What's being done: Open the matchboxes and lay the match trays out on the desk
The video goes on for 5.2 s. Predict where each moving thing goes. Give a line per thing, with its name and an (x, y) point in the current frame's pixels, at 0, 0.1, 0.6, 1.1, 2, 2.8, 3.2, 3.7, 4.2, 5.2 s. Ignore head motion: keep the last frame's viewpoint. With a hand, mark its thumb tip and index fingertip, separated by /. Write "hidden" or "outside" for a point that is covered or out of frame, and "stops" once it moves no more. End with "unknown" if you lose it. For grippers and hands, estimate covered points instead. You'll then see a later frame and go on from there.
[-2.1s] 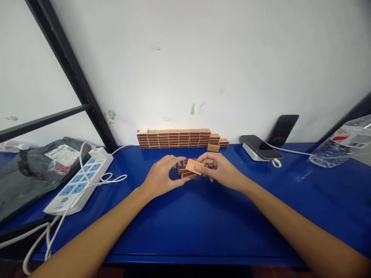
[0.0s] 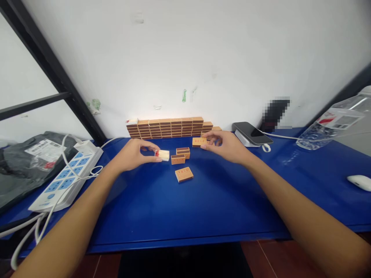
orange matchbox sleeve: (199, 141) (200, 145) (198, 154) stops
orange matchbox sleeve: (178, 159) (178, 159) (178, 159) (182, 157) (182, 154) (192, 146) (198, 149) stops
tray of red-tipped matches: (162, 155) (156, 160) (162, 160) stops
tray of red-tipped matches: hidden hidden hidden hidden (174, 154) (176, 155) (176, 164) stops
left hand: (162, 160)/(161, 152) (158, 163)/(156, 158) (172, 163)/(170, 156) (178, 167)/(178, 150) (178, 161)/(181, 149) (174, 162)/(172, 155) (174, 170)/(172, 162) (174, 158)/(172, 150) (179, 155)/(177, 147) (180, 160)/(179, 147)
right hand: (201, 146)/(202, 140) (203, 149)/(204, 144) (185, 158)/(187, 155) (185, 154)/(188, 152) (186, 146)/(187, 157) (197, 149)/(194, 141) (202, 155)/(202, 147) (188, 154)/(187, 151) (183, 152)/(186, 153) (183, 154)/(186, 152)

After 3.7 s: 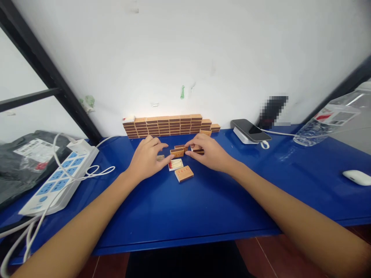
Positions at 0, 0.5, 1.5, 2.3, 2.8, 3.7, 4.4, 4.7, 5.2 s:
orange matchbox sleeve: (177, 153) (180, 146) (179, 148) (182, 149) (202, 138) hidden hidden hidden hidden
left hand: (173, 155)/(170, 148) (178, 152)/(176, 144) (179, 157)/(178, 144) (176, 157)/(175, 148) (173, 156)/(171, 149) (174, 152)/(173, 136) (179, 154)/(178, 142) (178, 155)/(180, 142) (177, 161)/(173, 153)
right hand: (187, 151)/(186, 149) (182, 149)/(185, 151) (182, 151)/(185, 150) (185, 152)/(185, 146) (204, 141)/(202, 134) (184, 142)/(184, 142) (182, 146)/(187, 148) (183, 139)/(187, 145) (186, 158)/(182, 146)

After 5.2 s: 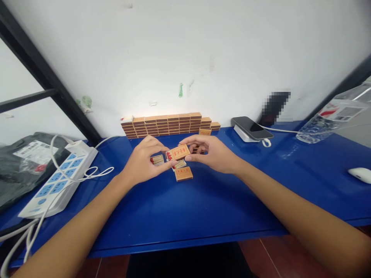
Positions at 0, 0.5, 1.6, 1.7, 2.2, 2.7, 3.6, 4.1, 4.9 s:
orange matchbox sleeve: (180, 152) (200, 134) hidden hidden hidden hidden hidden (200, 139) (199, 140)
orange matchbox sleeve: (184, 174) (184, 174) (180, 163) (179, 158) (176, 156) (177, 159) (185, 158) (204, 131) (199, 136)
tray of red-tipped matches: (169, 155) (164, 163) (162, 173) stops
tray of red-tipped matches: hidden hidden hidden hidden hidden hidden (172, 161) (182, 176) (182, 179)
left hand: (175, 162)/(172, 154) (164, 169)/(160, 165) (178, 172)/(176, 162) (177, 169)/(175, 158) (177, 165)/(174, 155) (178, 167)/(174, 157) (181, 169)/(179, 155) (184, 185)/(183, 172) (183, 178)/(183, 163)
right hand: (184, 159)/(180, 146) (202, 138)/(203, 131) (186, 173)/(185, 159) (186, 170)/(186, 154) (183, 167)/(187, 156) (182, 164)/(187, 157) (188, 167)/(187, 155) (204, 136)/(209, 130) (192, 151)/(192, 136)

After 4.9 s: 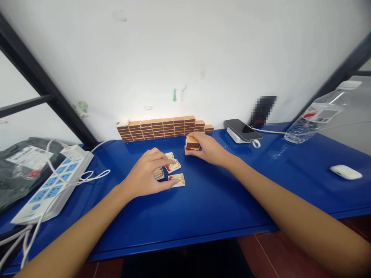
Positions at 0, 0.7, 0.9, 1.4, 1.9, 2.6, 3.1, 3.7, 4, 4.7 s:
orange matchbox sleeve: (192, 153) (187, 156) (180, 152) (151, 132) (147, 143) (149, 146) (150, 145) stops
orange matchbox sleeve: (192, 149) (189, 152) (183, 149) (155, 130) (151, 142) (153, 146) (153, 144) (153, 145) (155, 142) (155, 142)
orange matchbox sleeve: (193, 146) (190, 148) (186, 145) (159, 129) (155, 142) (157, 145) (157, 144) stops
orange matchbox sleeve: (193, 143) (192, 144) (190, 142) (163, 126) (159, 141) (161, 145) (161, 143) stops
orange matchbox sleeve: (193, 139) (193, 140) (193, 139) (167, 124) (162, 140) (166, 144) stops
orange matchbox sleeve: (198, 141) (198, 141) (198, 141) (198, 141) (198, 141) (198, 141) (198, 141) (198, 141) (198, 142) (174, 151)
left hand: (177, 180)/(177, 165) (173, 168)/(172, 157) (174, 163)/(169, 144) (163, 137)/(161, 129) (159, 150)/(157, 142) (158, 153)/(154, 141) (160, 152)/(158, 144) (159, 151)/(156, 137) (150, 139)/(147, 131) (175, 161)/(172, 149)
right hand: (186, 154)/(186, 139) (184, 157)/(184, 139) (179, 155)/(183, 136) (157, 135)/(161, 126) (159, 148)/(162, 145) (166, 153)/(165, 143) (163, 152)/(165, 145) (166, 150)/(166, 138) (196, 145)/(198, 140) (178, 160)/(171, 146)

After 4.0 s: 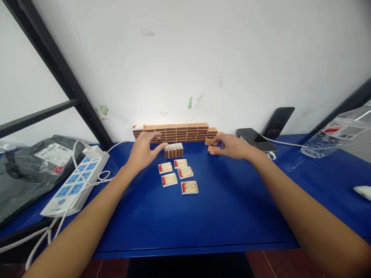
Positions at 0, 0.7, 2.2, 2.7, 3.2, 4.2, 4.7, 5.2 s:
orange matchbox sleeve: (213, 150) (192, 159) (189, 159) (193, 157) (204, 156) (217, 159) stops
orange matchbox sleeve: (210, 141) (210, 141) (210, 141) (210, 141) (210, 142) (212, 142) (196, 157) (188, 158)
tray of red-tipped matches: hidden hidden (179, 159) (181, 158) (183, 158) (210, 198) stops
left hand: (165, 144)/(162, 136) (190, 168)/(187, 155) (184, 164)/(188, 153) (184, 165)/(181, 157) (183, 164)/(180, 157) (209, 212)/(207, 194) (189, 170)/(188, 151) (186, 164)/(186, 154)
right hand: (209, 151)/(211, 146) (192, 167)/(186, 153) (190, 153)/(188, 160) (194, 164)/(190, 153) (206, 162)/(202, 155) (212, 142)/(214, 139) (197, 155)/(197, 150) (188, 162)/(193, 158)

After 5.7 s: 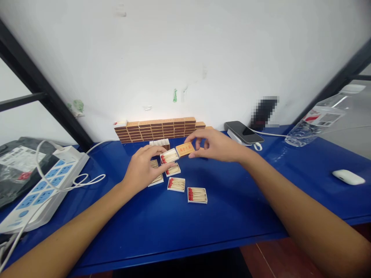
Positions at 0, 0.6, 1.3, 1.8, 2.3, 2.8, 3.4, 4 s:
orange matchbox sleeve: (185, 149) (205, 137) (204, 149) stops
orange matchbox sleeve: hidden hidden (210, 127) (209, 128) (210, 130) (215, 141) (204, 134) (175, 150)
orange matchbox: hidden hidden hidden (209, 133) (209, 134) (214, 146) stops
tray of red-tipped matches: (169, 157) (194, 181) stops
left hand: (175, 164)/(167, 153) (196, 187)/(198, 174) (179, 171)/(182, 167) (178, 170)/(181, 166) (177, 169)/(180, 166) (175, 170)/(179, 165) (173, 163)/(174, 153) (174, 161)/(172, 148)
right hand: (189, 157)/(187, 145) (205, 143)/(209, 138) (205, 136)/(208, 135) (207, 135)/(208, 129) (207, 135)/(209, 132) (214, 148)/(216, 142) (200, 143)/(202, 133) (179, 160)/(182, 143)

